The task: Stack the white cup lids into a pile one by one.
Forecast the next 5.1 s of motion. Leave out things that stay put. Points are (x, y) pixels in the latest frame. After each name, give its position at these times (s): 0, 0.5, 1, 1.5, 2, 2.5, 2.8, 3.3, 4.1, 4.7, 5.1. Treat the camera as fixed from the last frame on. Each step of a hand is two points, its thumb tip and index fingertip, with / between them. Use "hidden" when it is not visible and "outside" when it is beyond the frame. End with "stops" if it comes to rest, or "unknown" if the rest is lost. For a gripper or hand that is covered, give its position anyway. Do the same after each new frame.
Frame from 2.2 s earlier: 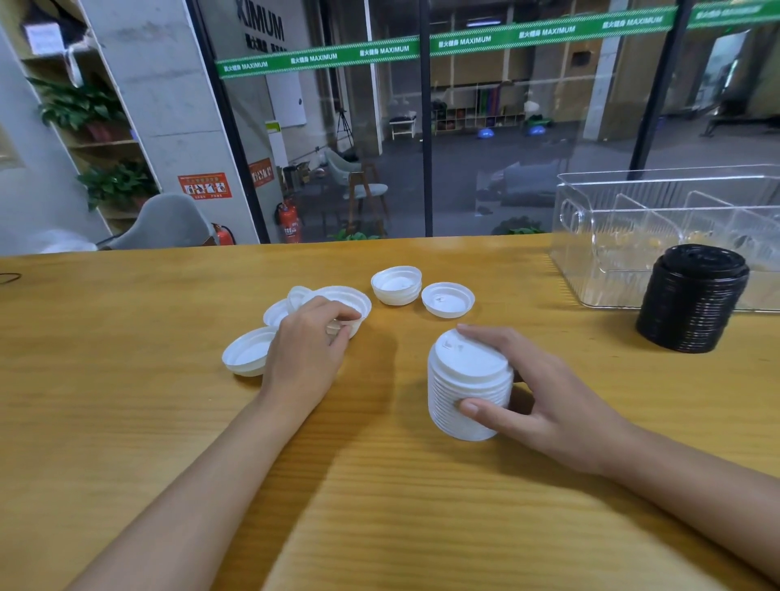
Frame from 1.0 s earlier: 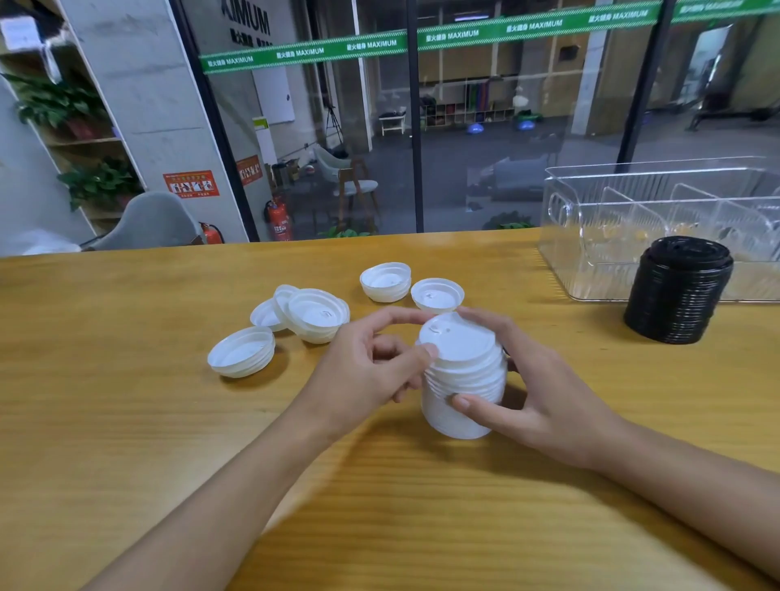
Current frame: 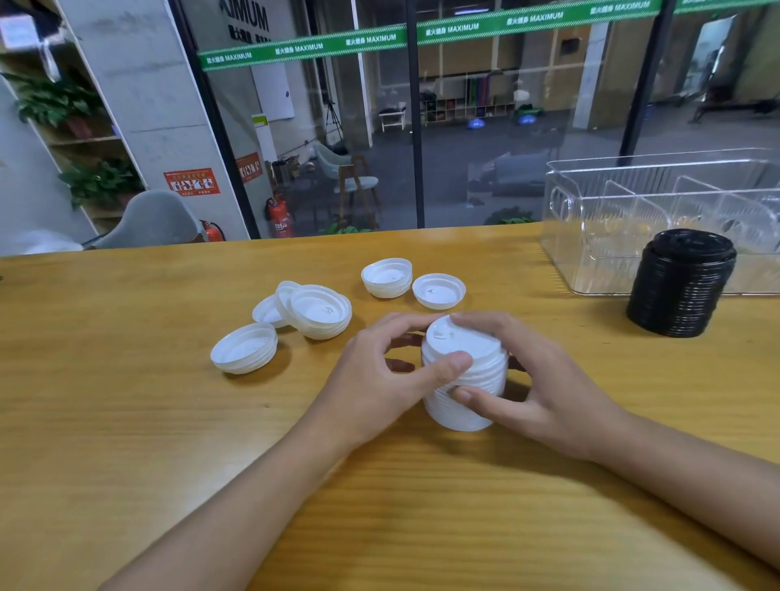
white cup lid: (319, 305) (319, 305) (319, 305) (339, 304) (404, 296) (456, 330) (464, 330) (463, 334) stops
left hand: (465, 357)/(454, 318) (462, 369)/(450, 322) (341, 333)/(350, 303) (352, 329)/(350, 307) (380, 305)/(382, 273) (434, 334)/(437, 307) (449, 342)/(445, 312) (462, 357)/(446, 304) (461, 358)/(444, 309) (457, 368)/(445, 311) (457, 374)/(448, 319)
right hand: (458, 390)/(455, 322) (458, 396)/(455, 321) (460, 397)/(452, 322) (460, 398)/(455, 322) (463, 380)/(458, 323) (464, 378)/(484, 277) (469, 380)/(465, 299) (463, 389)/(463, 298) (471, 376)/(461, 298) (468, 373)/(457, 309) (467, 380)/(456, 310)

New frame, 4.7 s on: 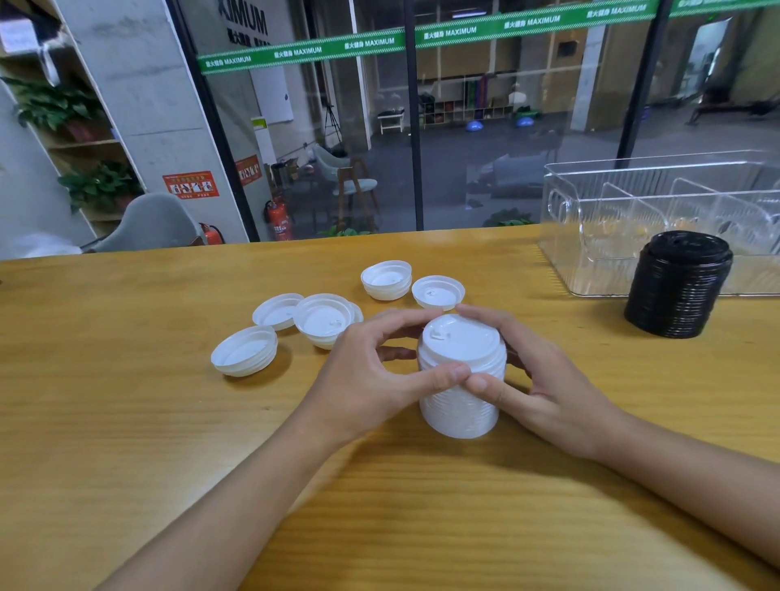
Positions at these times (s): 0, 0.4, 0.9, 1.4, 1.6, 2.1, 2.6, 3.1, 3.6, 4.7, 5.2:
white cup lid: (323, 314) (323, 314) (323, 314) (323, 314) (323, 314) (323, 314) (323, 314) (323, 309) (340, 319) (449, 331) (454, 332)
left hand: (457, 369)/(445, 313) (457, 376)/(447, 321) (454, 366)/(445, 312) (448, 373)/(444, 319) (448, 374)/(443, 320) (447, 371)/(442, 320) (438, 345)/(436, 316) (338, 339)/(342, 318) (355, 332)/(346, 321) (441, 339)/(439, 306) (442, 362)/(438, 303)
right hand: (468, 374)/(457, 311) (466, 382)/(455, 312) (487, 356)/(463, 305) (482, 364)/(459, 316) (482, 362)/(458, 316) (463, 384)/(453, 333) (464, 390)/(452, 335) (461, 383)/(450, 335) (464, 374)/(452, 335) (462, 377)/(459, 304) (465, 380)/(464, 290)

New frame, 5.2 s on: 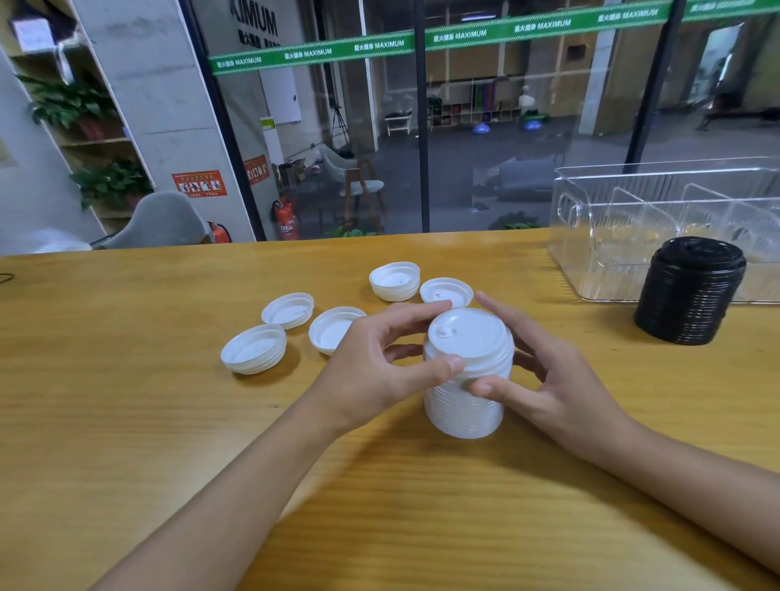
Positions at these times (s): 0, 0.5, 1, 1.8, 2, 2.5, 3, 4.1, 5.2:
white cup lid: (338, 329) (338, 329) (338, 329) (346, 324) (347, 325) (397, 315) (442, 316) (462, 331) (467, 334)
left hand: (452, 363)/(448, 304) (457, 363)/(455, 309) (454, 367)/(455, 315) (352, 342)/(359, 323) (359, 347)/(354, 327) (390, 306)/(390, 291) (412, 295)/(423, 322) (475, 356)/(447, 312) (478, 362)/(462, 307)
right hand: (476, 381)/(475, 292) (479, 372)/(467, 312) (476, 373)/(468, 307) (478, 369)/(461, 316) (478, 370)/(461, 317) (475, 372)/(462, 319) (472, 371)/(479, 285) (475, 378)/(477, 292) (478, 379)/(471, 304)

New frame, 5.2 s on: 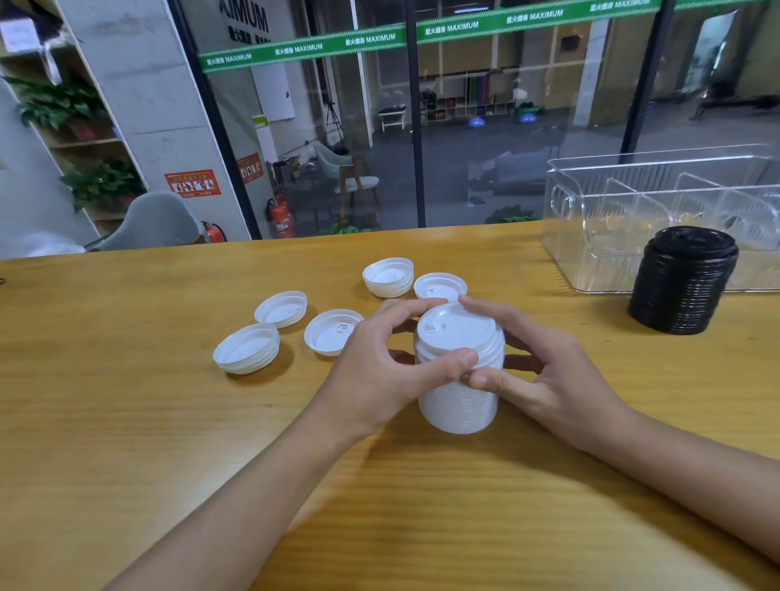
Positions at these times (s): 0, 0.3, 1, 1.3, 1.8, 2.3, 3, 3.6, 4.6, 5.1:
white cup lid: (334, 331) (334, 331) (334, 331) (337, 330) (341, 328) (375, 314) (448, 328) (447, 322) (464, 322) (464, 323)
left hand: (469, 356)/(453, 302) (471, 358)/(455, 303) (469, 358)/(455, 302) (391, 293)/(402, 298) (342, 345)/(359, 320) (365, 324)/(372, 291) (438, 340)/(442, 302) (465, 352)/(440, 304) (462, 353)/(450, 299) (467, 361)/(454, 305)
right hand: (469, 373)/(462, 298) (472, 370)/(463, 297) (460, 389)/(457, 314) (459, 389)/(456, 316) (460, 389)/(458, 317) (462, 383)/(463, 321) (464, 383)/(464, 303) (463, 379)/(468, 293) (462, 381)/(466, 305) (457, 390)/(465, 310)

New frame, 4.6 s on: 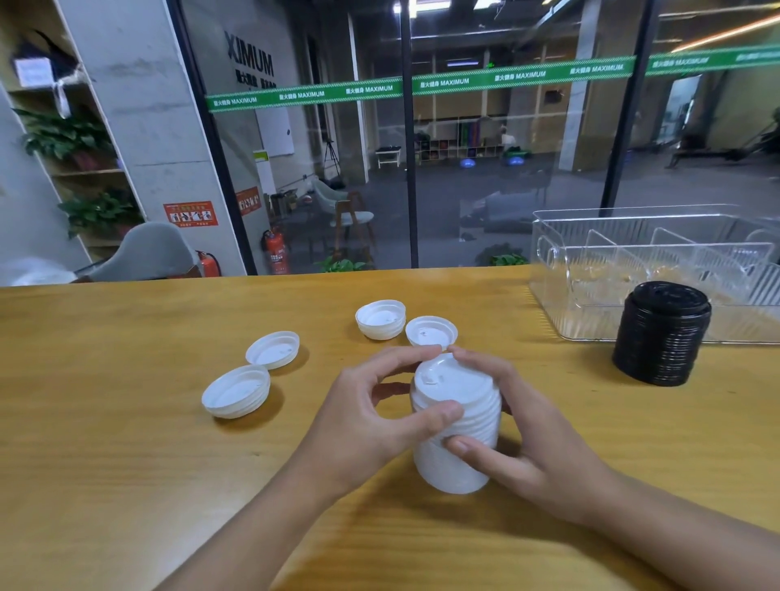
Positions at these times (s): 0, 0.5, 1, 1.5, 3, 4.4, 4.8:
white cup lid: (453, 380) (453, 382) (366, 376) (366, 376) (366, 376) hidden hidden
white cup lid: (235, 388) (235, 388) (235, 388) (229, 388) (313, 357) (367, 374) (370, 374)
left hand: (452, 409)/(440, 352) (457, 417)/(445, 358) (307, 393)/(308, 368) (256, 399)/(253, 402) (318, 357)/(316, 324) (374, 400)/(369, 350) (299, 354)/(327, 336)
right hand: (452, 435)/(456, 357) (447, 445)/(455, 363) (439, 458)/(448, 367) (371, 441)/(383, 357) (368, 423)/(379, 329) (370, 417)/(375, 358) (371, 423)/(373, 361)

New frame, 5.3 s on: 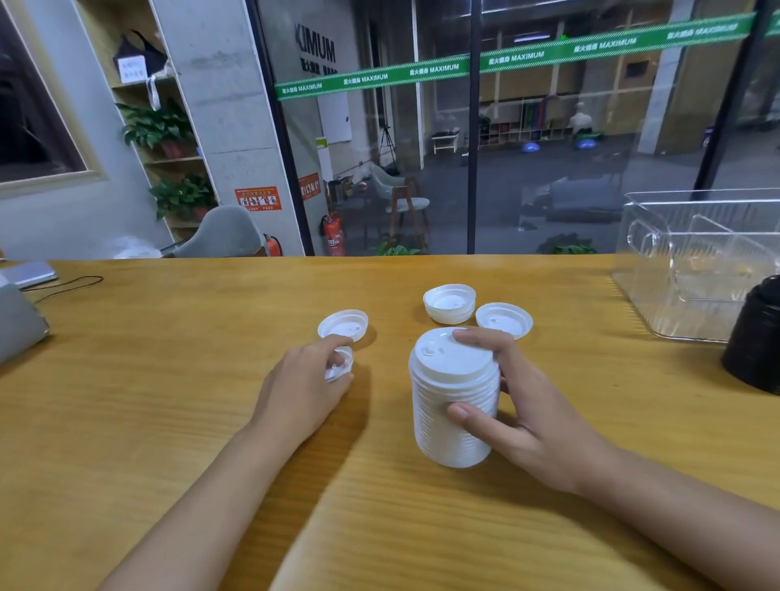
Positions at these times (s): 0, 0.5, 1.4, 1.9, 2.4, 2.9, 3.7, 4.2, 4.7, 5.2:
white cup lid: (336, 363) (367, 349) (444, 351) (449, 353) (457, 352) (457, 349) (464, 343) (464, 343) (464, 343) hidden
white cup lid: (342, 325) (342, 325) (342, 325) (342, 325) (342, 325) (342, 325) (351, 326) (373, 317) (424, 313) (453, 331)
left hand: (348, 373)/(352, 340) (365, 346)/(373, 313) (433, 340)/(423, 329) (434, 378)/(439, 323) (462, 382)/(445, 327) (456, 375)/(449, 325) (361, 353)/(356, 326) (372, 334)/(372, 322) (408, 325)/(405, 274) (455, 348)/(450, 308)
right hand: (453, 406)/(454, 343) (459, 403)/(460, 345) (457, 395)/(462, 315) (458, 395)/(463, 317) (455, 394)/(454, 335) (446, 411)/(460, 339) (445, 403)/(462, 333) (453, 395)/(462, 336) (451, 392)/(479, 305) (456, 390)/(474, 305)

